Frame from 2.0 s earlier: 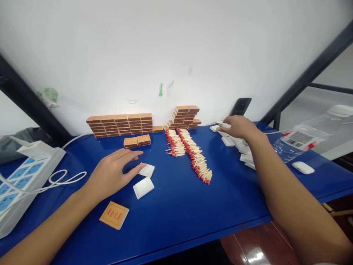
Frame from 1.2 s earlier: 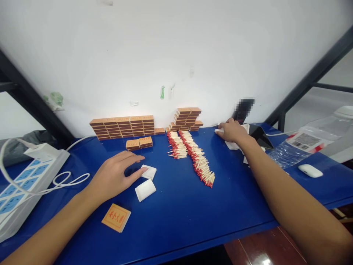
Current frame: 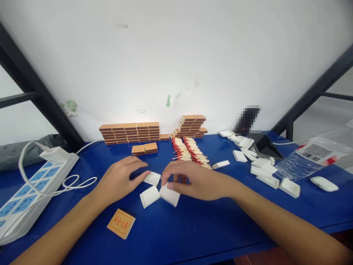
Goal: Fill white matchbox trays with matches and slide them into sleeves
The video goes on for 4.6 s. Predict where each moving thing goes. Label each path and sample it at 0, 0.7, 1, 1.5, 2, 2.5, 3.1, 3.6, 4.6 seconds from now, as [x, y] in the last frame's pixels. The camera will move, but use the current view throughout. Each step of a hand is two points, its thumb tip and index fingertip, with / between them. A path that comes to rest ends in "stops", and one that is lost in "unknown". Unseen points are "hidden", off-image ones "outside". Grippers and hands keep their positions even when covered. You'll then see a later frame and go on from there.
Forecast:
white matchbox tray: [170, 194] [165, 221] stops
white matchbox tray: [221, 165] [220, 173] stops
stack of orange matchbox sleeves: [191, 124] [187, 123] [185, 122] [179, 119] [107, 184] hidden hidden hidden [113, 174]
orange matchbox: [151, 148] [151, 148] [151, 148] [151, 148] [151, 148] [151, 148] [167, 133] stops
orange matchbox: [138, 150] [138, 150] [138, 150] [138, 150] [138, 150] [138, 150] [138, 150] [138, 150] [169, 128]
left hand: [149, 172]/[149, 167] [148, 172]/[149, 167] [148, 171]/[149, 166] [131, 153]/[131, 142] [114, 143]/[115, 140] [136, 159]/[136, 155] [136, 160]/[137, 155] [136, 159]/[137, 156] [125, 151]/[126, 149]
right hand: [171, 185]/[165, 187] [184, 129]/[185, 114] [187, 125]/[185, 115] [175, 130]/[175, 114] [113, 188]/[112, 160] [152, 157]/[152, 148] [167, 138]/[166, 131] [167, 137]/[166, 131] [170, 135]/[170, 126]

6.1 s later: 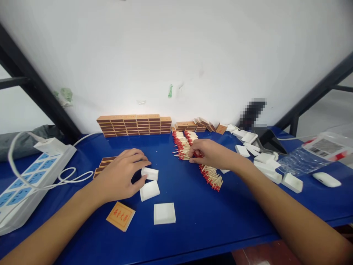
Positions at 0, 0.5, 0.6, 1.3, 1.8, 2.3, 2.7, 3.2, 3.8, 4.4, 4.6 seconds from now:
white matchbox tray: [150, 174] [150, 177] [150, 176] [158, 170] [161, 173] [162, 173] [166, 174] stops
red-tipped match: hidden [188, 161] [185, 159] [164, 167] [161, 173] [163, 178] stops
red-tipped match: hidden hidden hidden hidden hidden hidden [187, 161] [186, 162] [186, 163] [186, 164] [170, 170]
left hand: [148, 174]/[152, 165] [148, 175]/[154, 160] [147, 173]/[154, 160] [155, 175]/[158, 166] [158, 179]/[162, 157] [159, 179]/[164, 159] [159, 177]/[163, 159] [158, 179]/[162, 159] [159, 180]/[164, 160] [160, 180]/[164, 160] [162, 181]/[166, 160]
right hand: [191, 160]/[193, 160] [190, 158]/[195, 161] [187, 159]/[191, 162] [168, 169]/[170, 171] [169, 172]/[168, 175] [171, 174]/[169, 176] [189, 151]/[191, 154] [192, 161]/[194, 164] [191, 161]/[193, 165] [190, 165]/[193, 168] [175, 171]/[178, 172]

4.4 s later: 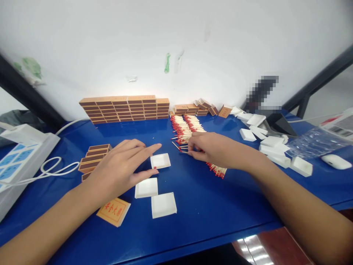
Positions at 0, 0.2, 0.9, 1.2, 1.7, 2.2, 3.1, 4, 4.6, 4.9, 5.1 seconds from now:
red-tipped match: [185, 151] [168, 158] [164, 167] [164, 167] [164, 167] hidden hidden hidden hidden hidden hidden
red-tipped match: hidden hidden hidden [186, 149] [184, 147] [164, 162] [162, 164] hidden hidden hidden hidden
red-tipped match: hidden hidden hidden hidden hidden hidden hidden hidden [186, 149] [184, 151] [170, 155]
right hand: [190, 152]/[193, 155] [174, 159]/[177, 160] [180, 149]/[181, 153] [192, 148]/[193, 146] [187, 147]/[189, 150] [170, 159]/[173, 160] [181, 151]/[181, 154] [192, 141]/[194, 144] [189, 148]/[190, 148] [188, 147]/[191, 151] [174, 153]/[177, 155]

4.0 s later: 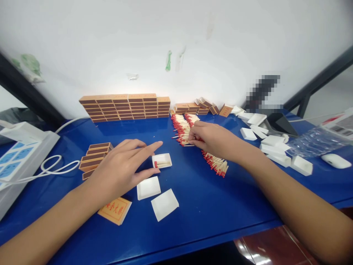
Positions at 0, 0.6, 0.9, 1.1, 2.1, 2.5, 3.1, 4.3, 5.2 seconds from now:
red-tipped match: hidden [186, 148] [184, 150] [171, 154] [165, 163] hidden hidden hidden hidden
red-tipped match: hidden hidden hidden hidden hidden hidden [185, 145] [164, 159] hidden
right hand: [193, 139]/[194, 143] [190, 146]/[191, 147] [189, 146]/[192, 150] [175, 152]/[178, 154] [169, 156]/[169, 157] [191, 142]/[190, 143] [189, 144]/[191, 147] [166, 159]/[169, 160] [190, 143]/[190, 145]

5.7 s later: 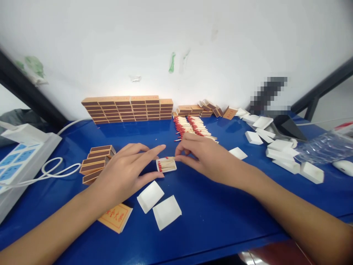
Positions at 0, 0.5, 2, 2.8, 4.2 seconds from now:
right hand: [177, 155]/[179, 157] [195, 142]/[196, 143] [197, 151]/[198, 153] [185, 155]/[183, 156] [180, 155]/[182, 158]

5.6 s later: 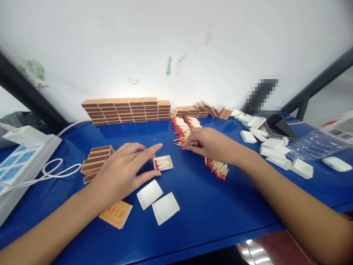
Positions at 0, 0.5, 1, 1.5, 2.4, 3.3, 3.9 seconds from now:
red-tipped match: [184, 148] [170, 157] hidden hidden hidden hidden hidden
right hand: [189, 146]/[190, 150] [176, 156]/[177, 158] [192, 141]/[192, 144] [185, 151]/[186, 153] [183, 153]/[185, 153] [189, 137]/[189, 141] [188, 148]/[191, 150]

